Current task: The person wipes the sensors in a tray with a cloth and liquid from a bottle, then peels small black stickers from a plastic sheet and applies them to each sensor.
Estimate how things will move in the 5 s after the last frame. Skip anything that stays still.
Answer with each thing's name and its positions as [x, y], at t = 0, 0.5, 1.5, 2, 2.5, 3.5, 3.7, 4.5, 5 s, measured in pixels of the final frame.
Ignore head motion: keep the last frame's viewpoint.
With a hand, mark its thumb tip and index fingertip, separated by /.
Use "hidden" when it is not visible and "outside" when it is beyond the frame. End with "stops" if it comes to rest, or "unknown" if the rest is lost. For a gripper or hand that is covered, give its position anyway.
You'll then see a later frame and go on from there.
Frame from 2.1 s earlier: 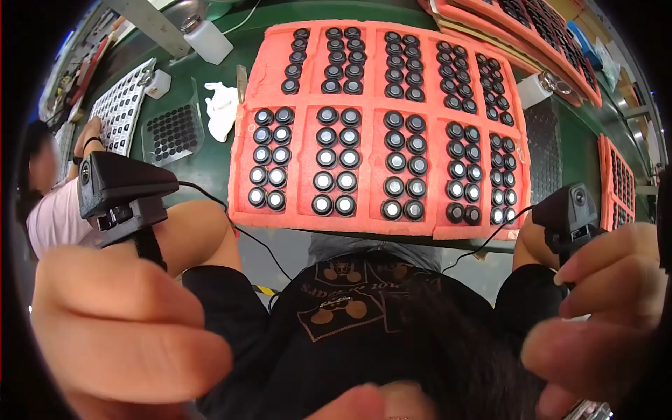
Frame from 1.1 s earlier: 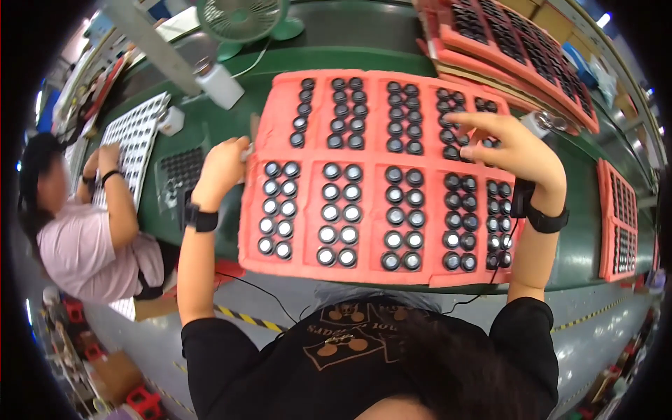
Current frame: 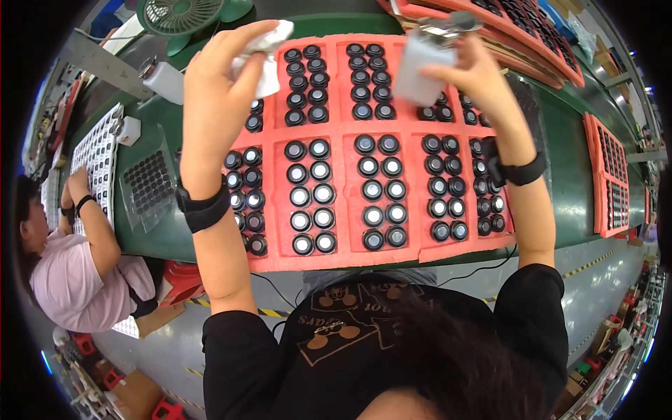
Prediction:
white cloth: [267, 55] [326, 89] [318, 104] [320, 119] [317, 115] [298, 114] [298, 117] [313, 112] [322, 109]
plastic pump bottle with metal flip lid: [425, 65] [330, 106] [348, 92] [339, 95] [329, 99] [318, 110] [325, 123] [316, 91] [356, 99]
left hand: [259, 54]/[272, 24] [305, 93]/[328, 81] [344, 106]/[321, 80] [325, 115]/[330, 86] [323, 115]/[328, 82] [333, 124]/[289, 86] [329, 138]/[289, 90] [356, 144]/[337, 96] [375, 143]/[349, 109]
right hand: [426, 72]/[431, 31] [343, 134]/[336, 68] [341, 139]/[340, 93] [340, 139]/[342, 94] [339, 140]/[343, 95] [346, 154]/[335, 93] [353, 165]/[336, 105] [348, 140]/[338, 79] [348, 127]/[366, 90]

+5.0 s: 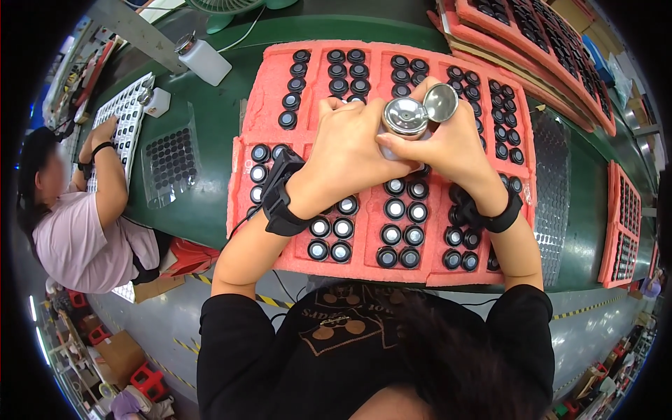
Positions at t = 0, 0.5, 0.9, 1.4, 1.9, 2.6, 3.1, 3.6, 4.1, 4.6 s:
white cloth: [355, 101] [355, 101] [355, 101] [355, 101] [355, 101] [355, 101] [356, 113] [356, 125] [357, 138] [365, 137]
plastic pump bottle with metal flip lid: [404, 131] [386, 131] [393, 130] [392, 129] [390, 132] [391, 131] [391, 118] [390, 117] [416, 110] [412, 113]
left hand: [407, 163]/[387, 124] [390, 164]/[377, 118] [405, 147]/[400, 110] [402, 141]/[396, 115] [403, 143]/[390, 120] [398, 146]/[382, 121] [401, 149]/[379, 106] [401, 148]/[377, 107] [371, 139]/[361, 78] [356, 135]/[365, 125]
right hand: [383, 143]/[407, 109] [387, 151]/[390, 104] [393, 138]/[400, 86] [392, 138]/[409, 51] [394, 140]/[408, 52] [404, 137]/[402, 55] [396, 131]/[407, 50] [390, 135]/[416, 52] [412, 129]/[414, 72] [412, 131]/[414, 76]

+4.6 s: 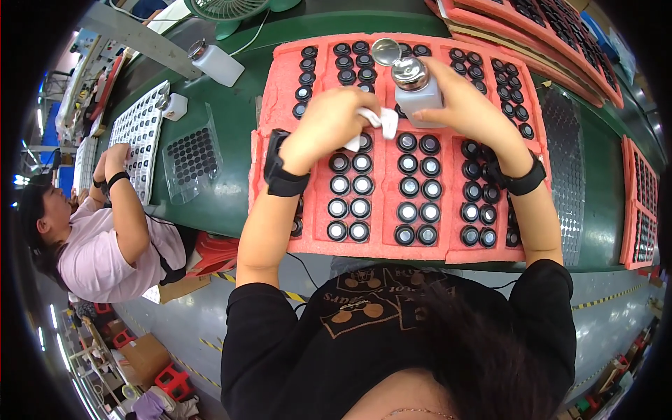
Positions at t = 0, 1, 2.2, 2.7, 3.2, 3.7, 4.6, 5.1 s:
white cloth: [376, 122] [369, 94] [353, 83] [390, 105] [389, 77] [410, 106] [407, 82] [427, 95]
plastic pump bottle with metal flip lid: [418, 96] [408, 97] [419, 74] [432, 71] [451, 74] [450, 77] [462, 79] [466, 76]
left hand: [367, 121]/[375, 111] [348, 97]/[356, 84] [359, 88]/[360, 67] [390, 104]/[400, 94] [380, 77]/[398, 70] [390, 122]/[407, 114] [396, 75]/[415, 73] [410, 116]/[431, 114]
right hand: [420, 112]/[415, 60] [424, 114]/[398, 69] [423, 96]/[418, 51] [427, 82]/[436, 37] [450, 86]/[452, 42] [447, 91]/[449, 48] [462, 94]/[458, 52] [466, 88]/[465, 49]

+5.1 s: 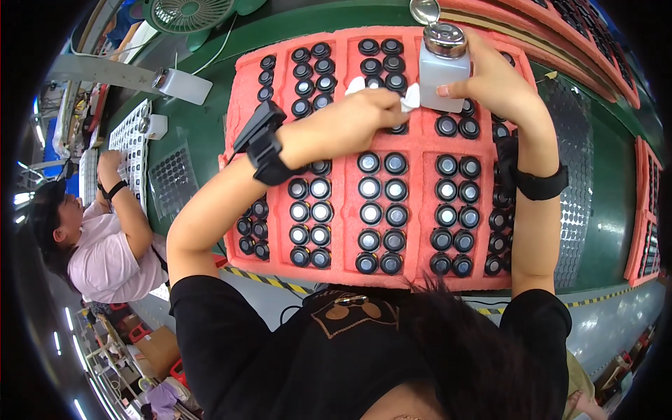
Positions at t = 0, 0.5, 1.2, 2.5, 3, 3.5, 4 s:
white cloth: [399, 98] [345, 114] [323, 43] [306, 111] [251, 61] [257, 82] [262, 75]
plastic pump bottle with metal flip lid: [444, 71] [434, 74] [429, 78] stops
left hand: [377, 125]/[403, 120] [350, 138]/[369, 134] [318, 49]/[323, 42] [295, 129]/[298, 122] [247, 67]/[248, 59] [254, 89]/[253, 82] [266, 78]/[264, 70]
right hand: [445, 87]/[442, 38] [435, 91]/[433, 37] [434, 94]/[426, 35] [433, 94]/[421, 35] stops

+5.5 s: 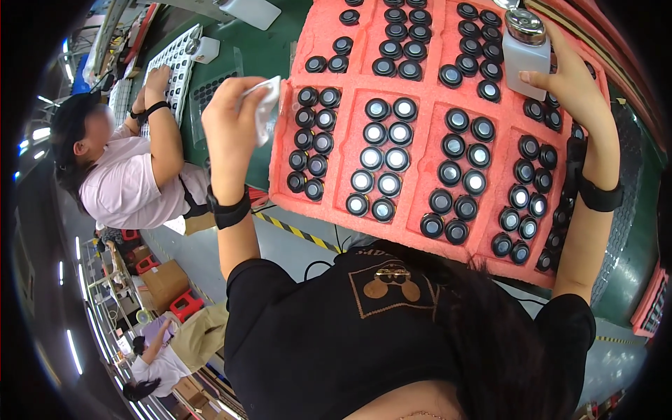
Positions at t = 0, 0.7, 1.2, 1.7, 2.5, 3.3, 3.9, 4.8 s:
white cloth: [267, 105] [284, 117] [285, 111] [278, 101] [276, 197] [294, 132] [301, 194] [441, 76]
plastic pump bottle with metal flip lid: [526, 58] [523, 53] [525, 51] [521, 53] [521, 52] [515, 49] [511, 48] [484, 54]
left hand: [258, 95]/[255, 81] [286, 88]/[278, 88] [298, 128]/[309, 103] [282, 119]/[298, 93] [277, 214]/[299, 189] [305, 156]/[322, 128] [299, 213]/[318, 188] [444, 53]/[449, 42]
right hand: [528, 72]/[531, 16] [526, 69]/[527, 16] [527, 64]/[529, 14] [521, 75]/[518, 14] [521, 73]/[515, 11] unknown

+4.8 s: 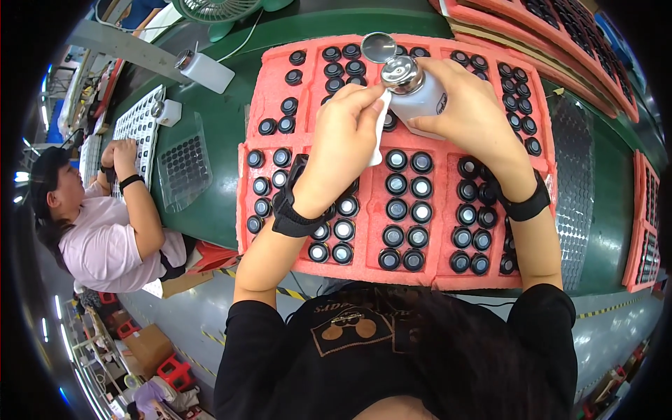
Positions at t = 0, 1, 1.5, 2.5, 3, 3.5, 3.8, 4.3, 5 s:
white cloth: [379, 124] [294, 178] [314, 177] [313, 249] [313, 241] [328, 186] [376, 183] [345, 208] [398, 174]
plastic pump bottle with metal flip lid: [416, 94] [416, 98] [412, 99] [417, 116] [422, 128] [422, 132] [424, 136] hidden hidden
left hand: [379, 102]/[384, 90] [304, 169]/[306, 160] [337, 163]/[339, 150] [325, 231]/[330, 225] [333, 253]/[340, 248] [346, 172]/[345, 162] [398, 161]/[399, 152] [384, 239]/[395, 232] [422, 156]/[417, 148]
right hand: [418, 121]/[420, 64] [415, 115]/[422, 57] [408, 119]/[414, 63] [407, 113]/[413, 56] [410, 113]/[418, 60] [409, 114]/[418, 62] [409, 112]/[417, 62] [408, 112]/[419, 76] [411, 102]/[425, 69]

